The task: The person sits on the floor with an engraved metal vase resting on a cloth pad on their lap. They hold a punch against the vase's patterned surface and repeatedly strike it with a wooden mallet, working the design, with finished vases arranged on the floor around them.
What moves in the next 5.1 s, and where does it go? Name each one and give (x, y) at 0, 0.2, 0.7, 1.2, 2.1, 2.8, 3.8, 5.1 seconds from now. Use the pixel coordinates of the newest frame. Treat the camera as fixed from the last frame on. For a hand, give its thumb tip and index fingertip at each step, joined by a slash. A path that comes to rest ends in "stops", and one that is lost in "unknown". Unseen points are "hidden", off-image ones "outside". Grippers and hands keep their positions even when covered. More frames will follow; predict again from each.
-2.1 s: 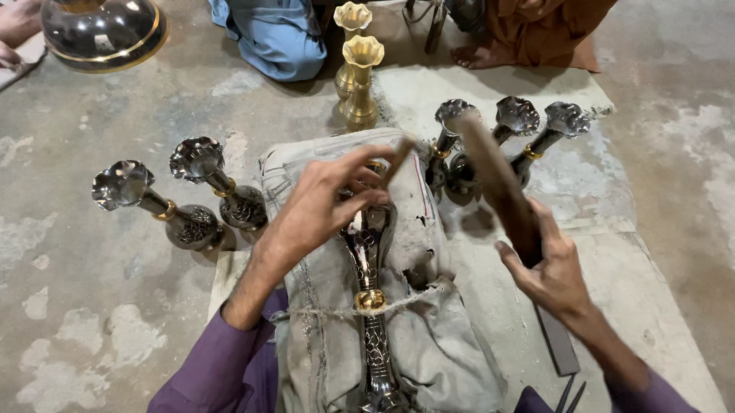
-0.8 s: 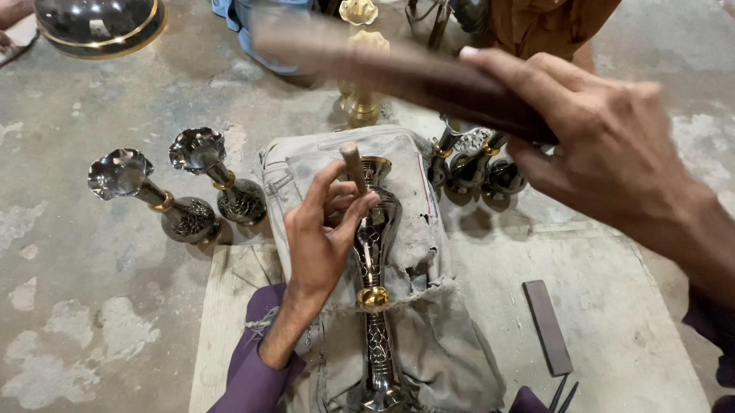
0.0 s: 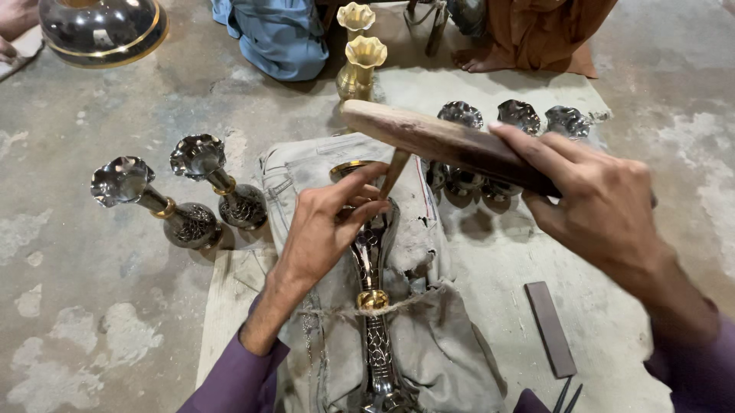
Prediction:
wooden mallet stick: (482, 153) (523, 172) (488, 191) (486, 193) (493, 144) (470, 113) (412, 104) (482, 232)
small engraving punch: (393, 174) (406, 180) (425, 198) (417, 193) (388, 174) (359, 169) (346, 189) (409, 228)
left hand: (383, 204)/(388, 163) (387, 209)/(398, 166) (400, 222)/(425, 184) (389, 218)/(419, 187) (372, 204)/(382, 161) (364, 204)/(353, 163) (359, 211)/(343, 176) (371, 225)/(404, 221)
right hand: (529, 185)/(513, 137) (527, 210)/(519, 152) (517, 247)/(526, 199) (508, 245)/(516, 204) (536, 170)/(517, 123) (519, 145)/(478, 90) (480, 142)/(445, 69) (517, 248)/(516, 224)

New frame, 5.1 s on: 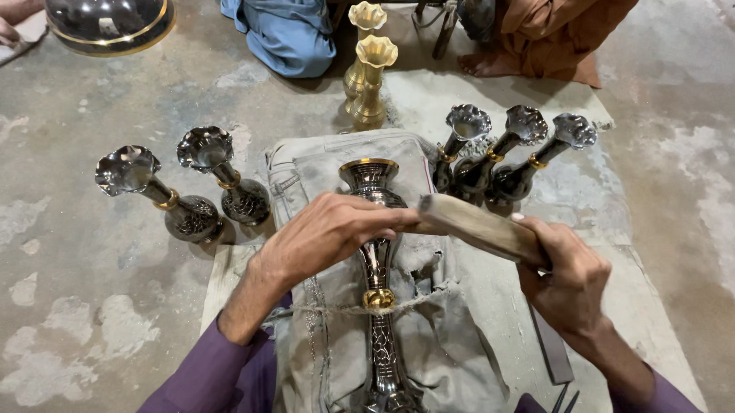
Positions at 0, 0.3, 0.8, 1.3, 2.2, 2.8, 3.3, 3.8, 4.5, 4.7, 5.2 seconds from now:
wooden mallet stick: (491, 234) (477, 309) (412, 401) (536, 299) (530, 192) (535, 144) (546, 121) (526, 115) (472, 112) (463, 128) (422, 131)
small engraving punch: (420, 227) (326, 210) (301, 202) (378, 174) (435, 181) (432, 184) (428, 183) (410, 183) (381, 181) (375, 183) (351, 191)
left hand: (382, 224)/(415, 220) (341, 230)/(328, 198) (317, 230)/(301, 198) (381, 206)/(378, 160) (413, 210)/(434, 169) (410, 211)/(428, 173) (409, 213)/(422, 169) (393, 210)/(403, 168) (378, 208)/(374, 169) (374, 209)/(367, 173) (368, 214)/(348, 179)
right hand: (527, 251)/(527, 227) (479, 338)/(458, 308) (430, 403)/(421, 370) (477, 351)/(490, 316) (537, 238)/(551, 185) (537, 222)/(560, 161) (541, 216)/(548, 152) (545, 206)/(547, 144) (537, 173)/(520, 106) (529, 156)/(501, 98) (487, 157)/(453, 90)

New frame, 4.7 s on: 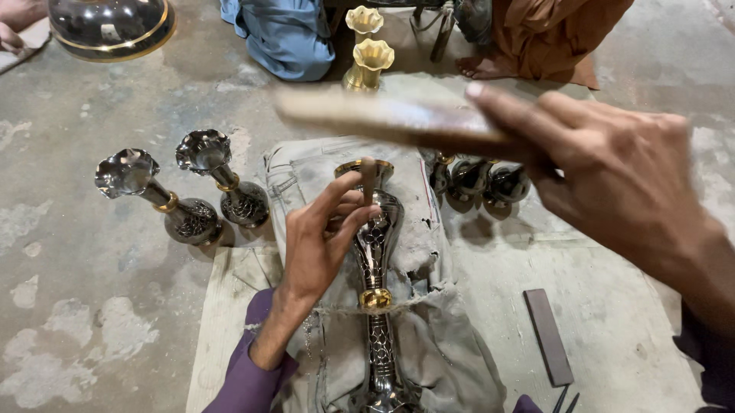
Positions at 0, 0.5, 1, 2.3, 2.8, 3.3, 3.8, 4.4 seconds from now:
wooden mallet stick: (454, 128) (412, 131) (440, 158) (459, 310) (407, 406) (380, 394) (525, 268) (539, 198)
small engraving punch: (369, 184) (345, 192) (374, 198) (347, 240) (348, 312) (347, 290) (411, 178) (441, 186)
left hand: (369, 210)/(361, 173) (362, 214)/(342, 180) (371, 218)/(367, 182) (350, 260)/(345, 226) (376, 334)/(351, 304) (370, 312)/(346, 281) (398, 208)/(412, 163) (415, 215)/(440, 177)
right hand: (519, 156)/(490, 99) (476, 157)/(441, 91) (513, 177)/(493, 126) (477, 356)/(461, 314) (430, 400)/(420, 382) (428, 390)/(421, 367) (436, 336)/(450, 319) (510, 264)/(532, 236)

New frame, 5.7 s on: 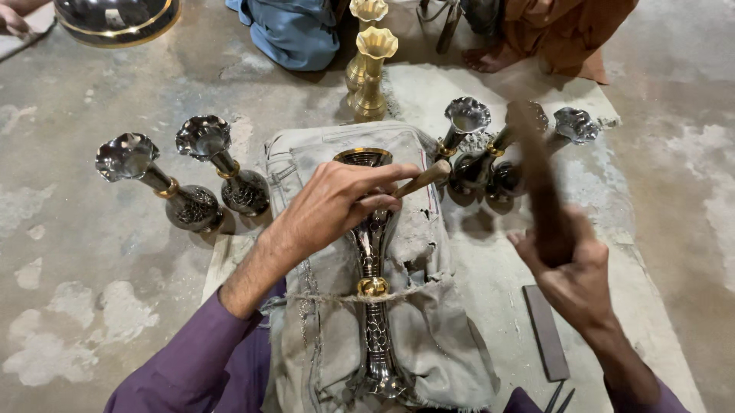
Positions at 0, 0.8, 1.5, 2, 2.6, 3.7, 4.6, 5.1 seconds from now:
wooden mallet stick: (542, 189) (529, 134) (458, 135) (399, 103) (434, 160) (514, 199) (481, 182) (475, 167)
small engraving punch: (420, 181) (404, 182) (371, 179) (355, 192) (362, 192) (407, 186) (410, 189) (404, 187)
left hand: (398, 208)/(417, 166) (385, 210)/(395, 168) (366, 203)/(366, 166) (363, 209)/(350, 175) (364, 208)/(357, 174) (391, 207)/(411, 180) (388, 213)/(406, 179) (381, 212)/(396, 174)
right hand: (518, 238)/(545, 218) (521, 219)/(541, 179) (525, 173)/(508, 109) (484, 161)/(473, 84) (503, 181)/(476, 136) (499, 242)/(521, 219) (521, 219)/(524, 177) (531, 199)/(530, 157)

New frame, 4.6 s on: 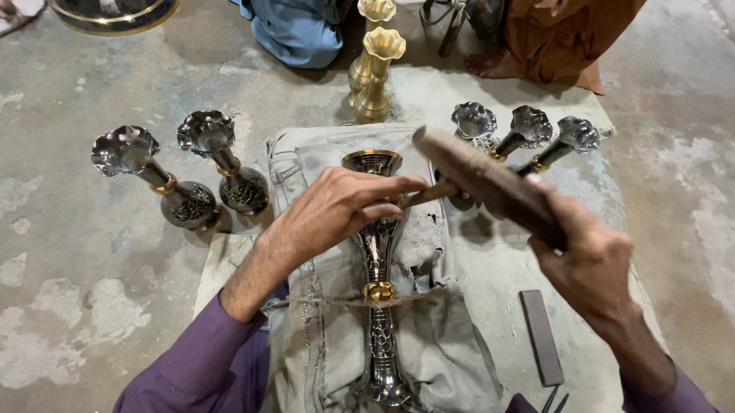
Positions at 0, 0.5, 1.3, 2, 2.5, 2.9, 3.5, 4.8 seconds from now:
wooden mallet stick: (494, 189) (489, 174) (491, 185) (513, 168) (491, 166) (374, 167) (448, 174) (579, 321)
small engraving punch: (427, 195) (421, 192) (400, 197) (373, 195) (352, 207) (332, 214) (346, 212) (429, 251)
left hand: (405, 218)/(423, 184) (396, 217)/(413, 179) (380, 218)/(390, 184) (369, 214)/(367, 181) (360, 217)/(350, 190) (356, 222)/(333, 208) (362, 220)/(346, 204) (375, 237)/(418, 233)
right hand: (533, 227)/(540, 185) (545, 207)/(547, 166) (554, 218)/(540, 178) (556, 180)/(509, 143) (541, 161)/(471, 137) (459, 161)/(387, 127) (470, 194)/(414, 139) (538, 251)/(566, 251)

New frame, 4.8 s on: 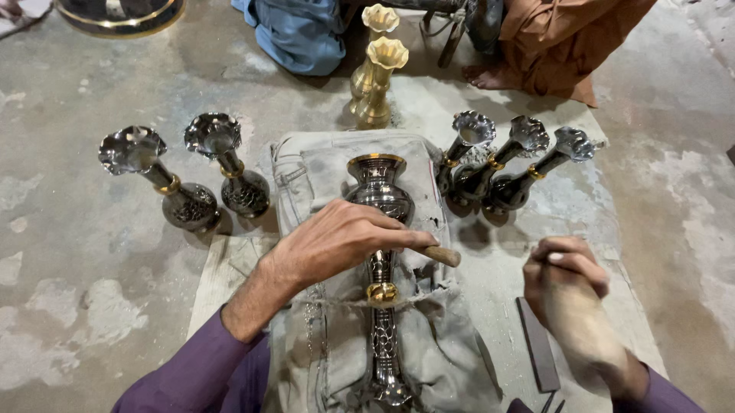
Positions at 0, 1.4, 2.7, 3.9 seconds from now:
wooden mallet stick: (580, 321) (501, 177) (477, 159) (381, 151)
small engraving punch: (434, 252) (377, 208) (343, 216) (350, 215)
left hand: (381, 238)/(424, 235) (373, 223)/(377, 196) (360, 225)/(339, 205) (372, 229)/(351, 203)
right hand: (540, 254)/(566, 253) (527, 192)/(499, 152) (481, 148)/(416, 128) (463, 178)/(429, 107)

